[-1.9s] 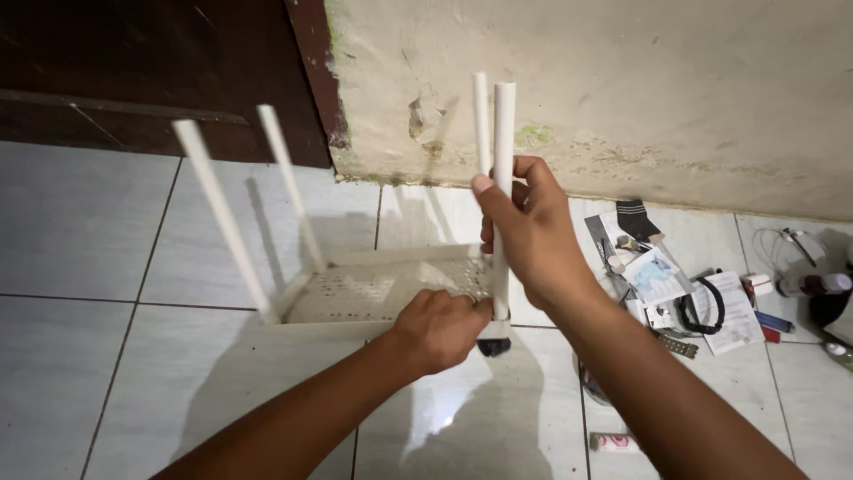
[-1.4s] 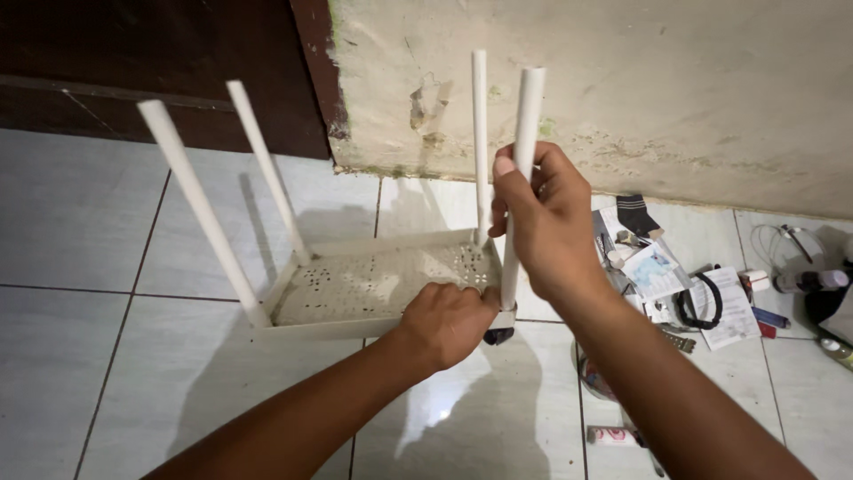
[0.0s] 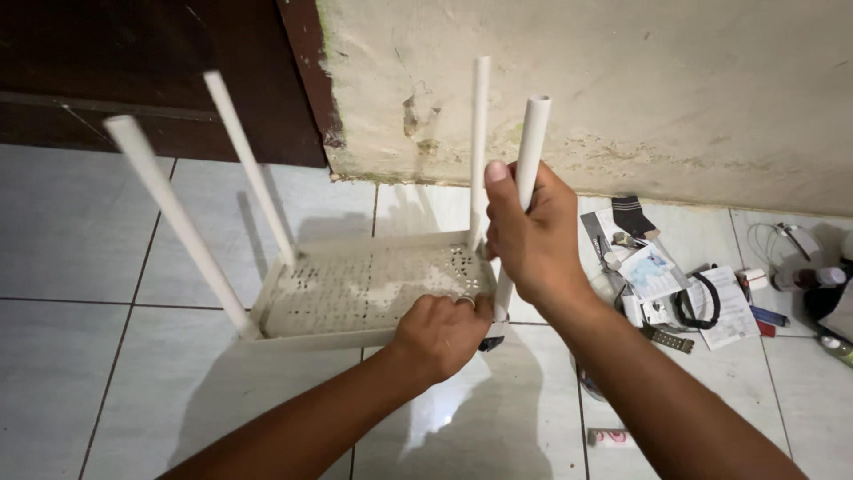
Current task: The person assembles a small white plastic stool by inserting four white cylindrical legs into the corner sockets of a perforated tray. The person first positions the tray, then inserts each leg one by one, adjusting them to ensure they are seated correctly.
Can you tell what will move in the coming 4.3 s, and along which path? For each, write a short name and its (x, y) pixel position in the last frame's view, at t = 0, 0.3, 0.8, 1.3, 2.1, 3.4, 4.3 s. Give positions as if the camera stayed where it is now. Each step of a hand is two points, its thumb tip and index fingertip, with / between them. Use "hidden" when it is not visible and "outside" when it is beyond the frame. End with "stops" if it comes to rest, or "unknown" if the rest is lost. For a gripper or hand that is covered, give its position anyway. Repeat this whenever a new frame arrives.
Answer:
white perforated plastic tray: (373, 288) (385, 298) (387, 299) (388, 297) (385, 295) (379, 288) (376, 285)
white plastic tube leg: (520, 207) (523, 209) (508, 204) (510, 209) (518, 210) (509, 202) (506, 193)
white plastic tube leg: (184, 227) (210, 232) (220, 233) (220, 233) (215, 223) (198, 227) (188, 223)
right hand: (495, 170)/(498, 204) (494, 160)/(504, 201) (484, 159)/(488, 191) (466, 168)/(482, 197) (505, 142)/(483, 203) (470, 178)/(484, 192) (468, 164)/(485, 156)

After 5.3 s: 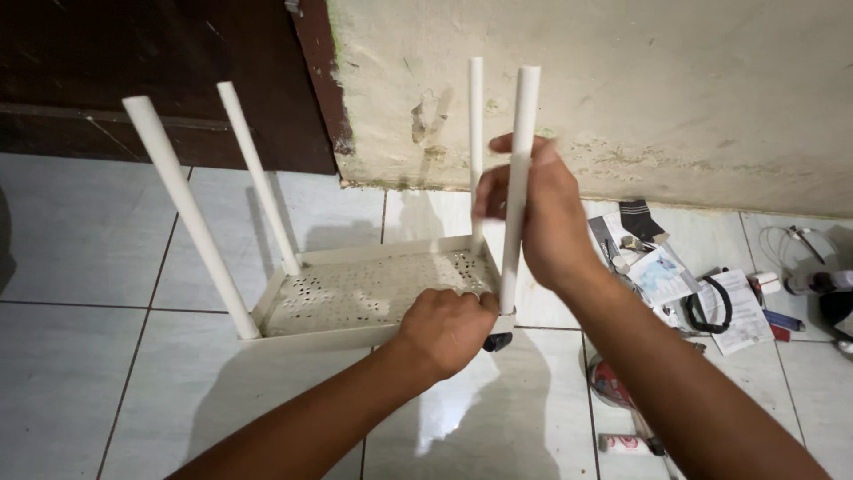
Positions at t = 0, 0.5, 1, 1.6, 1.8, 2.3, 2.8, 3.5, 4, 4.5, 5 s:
white perforated plastic tray: (382, 291) (386, 275) (382, 275) (365, 282) (377, 255) (370, 275) (374, 276) (372, 278) (370, 277) (373, 271) (406, 246)
white plastic tube leg: (517, 191) (532, 199) (512, 174) (511, 163) (546, 163) (516, 159) (508, 158) (502, 162) (504, 163) (509, 165) (511, 220)
white plastic tube leg: (193, 217) (179, 195) (132, 215) (106, 228) (146, 131) (128, 173) (153, 177) (156, 193) (148, 187) (150, 191) (217, 228)
left hand: (470, 321)/(473, 313) (475, 324)/(475, 318) (539, 198)/(538, 236) (561, 183)/(514, 226) (573, 175)/(549, 222) (564, 173)/(531, 229) (556, 146)/(533, 197) (549, 163)/(519, 217) (551, 169)/(523, 218) (558, 169)/(529, 220) (554, 210)/(531, 254)
right hand: (522, 151)/(502, 154) (490, 252)/(493, 240) (476, 240)/(461, 238) (467, 240)/(455, 257) (473, 239)/(456, 258) (470, 252)/(461, 254) (468, 241)/(457, 244) (471, 239)/(455, 240) (471, 237)/(452, 242) (468, 236)/(453, 231) (483, 226)/(475, 221)

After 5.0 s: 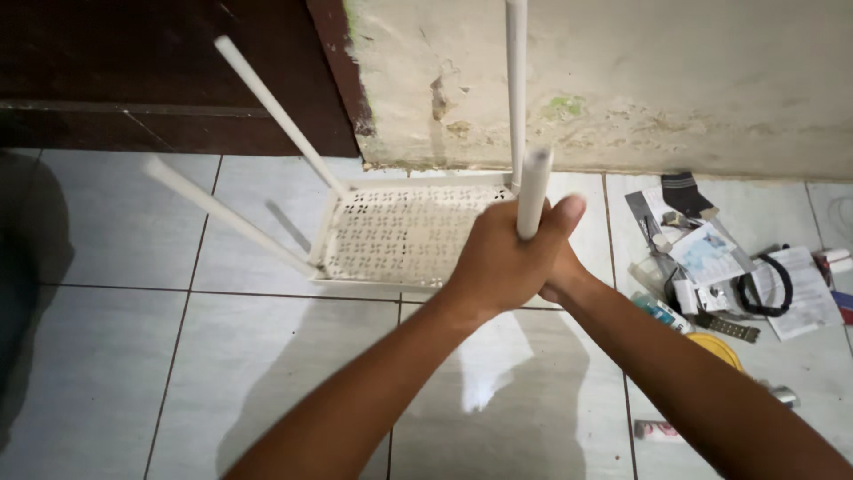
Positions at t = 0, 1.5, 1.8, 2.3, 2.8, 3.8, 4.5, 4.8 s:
white perforated plastic tray: (424, 237) (400, 248) (401, 247) (401, 245) (396, 254) (388, 257) (383, 259) (377, 264)
white plastic tube leg: (530, 213) (502, 265) (498, 274) (497, 264) (505, 278) (503, 287) (487, 286) (497, 271)
white plastic tube leg: (233, 219) (301, 274) stops
left hand: (577, 204)/(552, 249) (478, 289)/(481, 265) (478, 288)/(482, 264) (476, 288)/(481, 264) (485, 302)/(478, 258) (487, 296)/(480, 265) (482, 288)/(471, 263) (470, 292)/(461, 273)
right hand: (506, 217)/(499, 212) (493, 282)/(488, 265) (489, 285)/(485, 271) (487, 279)/(488, 262) (482, 286)/(487, 277) (473, 284)/(488, 298) (462, 266)/(470, 294) (462, 253)/(462, 280)

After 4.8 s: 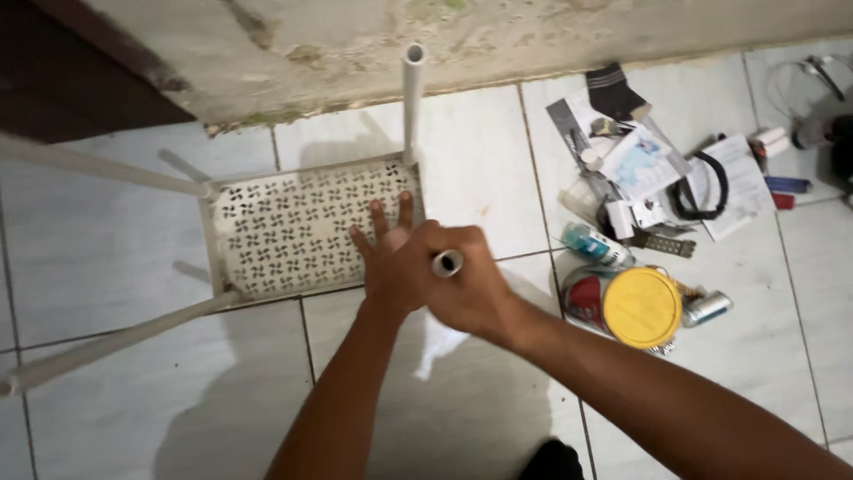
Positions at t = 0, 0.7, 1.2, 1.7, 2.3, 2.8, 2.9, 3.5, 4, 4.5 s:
white perforated plastic tray: (320, 229) (327, 223) (326, 219) (325, 218) (332, 214) (331, 203) (331, 213) (352, 180) (340, 207) (340, 207)
white plastic tube leg: (444, 263) (448, 247) (435, 251) (411, 262) (414, 260) (414, 275) (440, 244) (522, 178) (497, 223) (389, 218)
left hand: (434, 255)/(424, 231) (448, 257)/(433, 216) (454, 257)/(437, 221) (453, 254)/(434, 214) (454, 257)/(438, 209) (453, 249)/(444, 217) (452, 255)/(446, 216) (470, 246)/(460, 207) (393, 191)/(413, 192) (389, 237)/(396, 215)
right hand: (395, 242)/(399, 276) (400, 248)/(437, 282) (394, 266)/(444, 284) (390, 257)/(418, 281) (397, 254)/(418, 283) (413, 265)/(438, 290) (458, 229)/(472, 259) (700, 48)/(698, 150) (632, 32)/(640, 147) (521, 133)/(519, 119)

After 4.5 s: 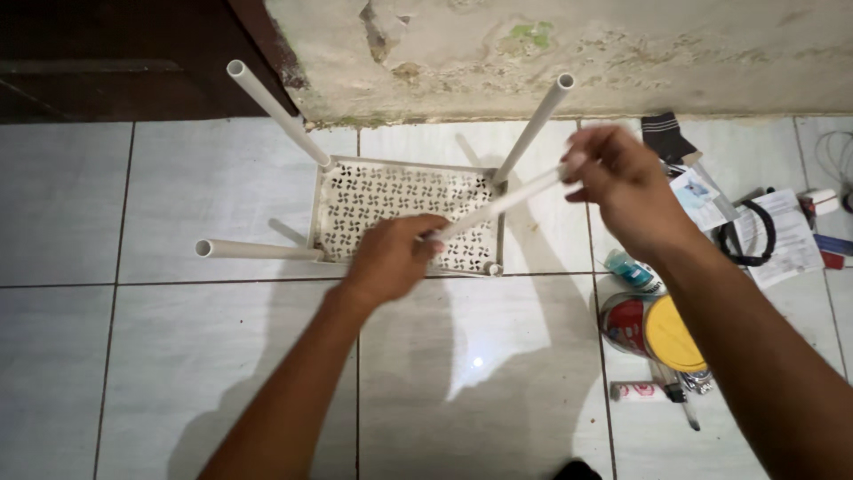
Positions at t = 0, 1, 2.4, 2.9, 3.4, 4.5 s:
white perforated plastic tray: (409, 216) (409, 216) (467, 196) (482, 210) stops
white plastic tube leg: (503, 204) (407, 249) (397, 160) stops
white plastic tube leg: (261, 251) (261, 251) (356, 258) (361, 228) (374, 210) (395, 295)
left hand: (443, 248)/(449, 229) (380, 270)/(383, 251) (394, 242)/(398, 243) (413, 247)/(404, 235) (419, 254)/(411, 244) (401, 253)/(403, 209)
right hand: (573, 156)/(571, 145) (472, 259)/(476, 243) (306, 252)/(337, 265) (304, 218)/(342, 234) (329, 193)/(358, 227) (359, 283)/(380, 302)

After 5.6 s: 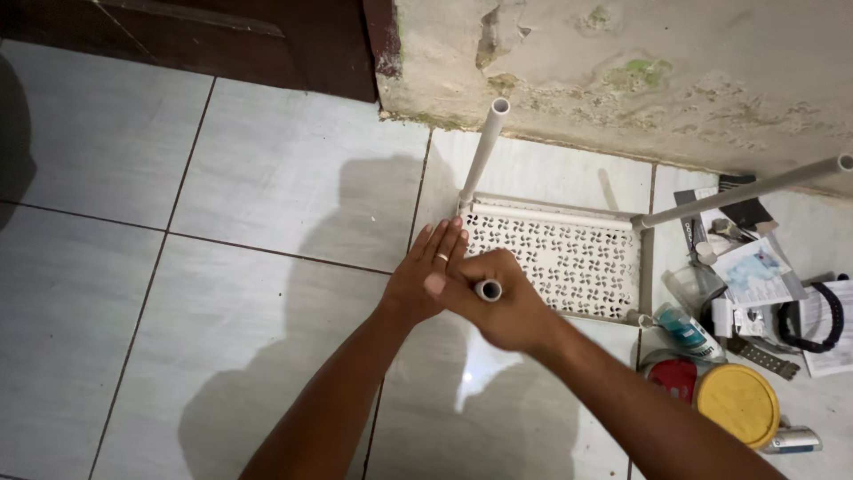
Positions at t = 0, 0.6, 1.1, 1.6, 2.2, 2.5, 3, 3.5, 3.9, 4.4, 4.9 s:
white perforated plastic tray: (549, 263) (547, 261) (550, 256) (549, 254) (551, 252) (555, 251) (556, 251) (563, 252) (567, 252) stops
white plastic tube leg: (482, 291) (474, 288) (477, 286) (484, 272) (490, 274) (488, 267) (489, 261) (485, 207) (487, 191) (487, 189) (492, 180)
right hand: (434, 285)/(475, 310) (421, 294)/(458, 310) (429, 300)/(467, 314) (433, 267)/(465, 289) (438, 260)/(462, 286) (442, 278)/(471, 284) (438, 249)/(458, 262) (468, 140)/(474, 186) (459, 146)/(468, 182) (456, 157)/(464, 198) (465, 153)/(463, 199)

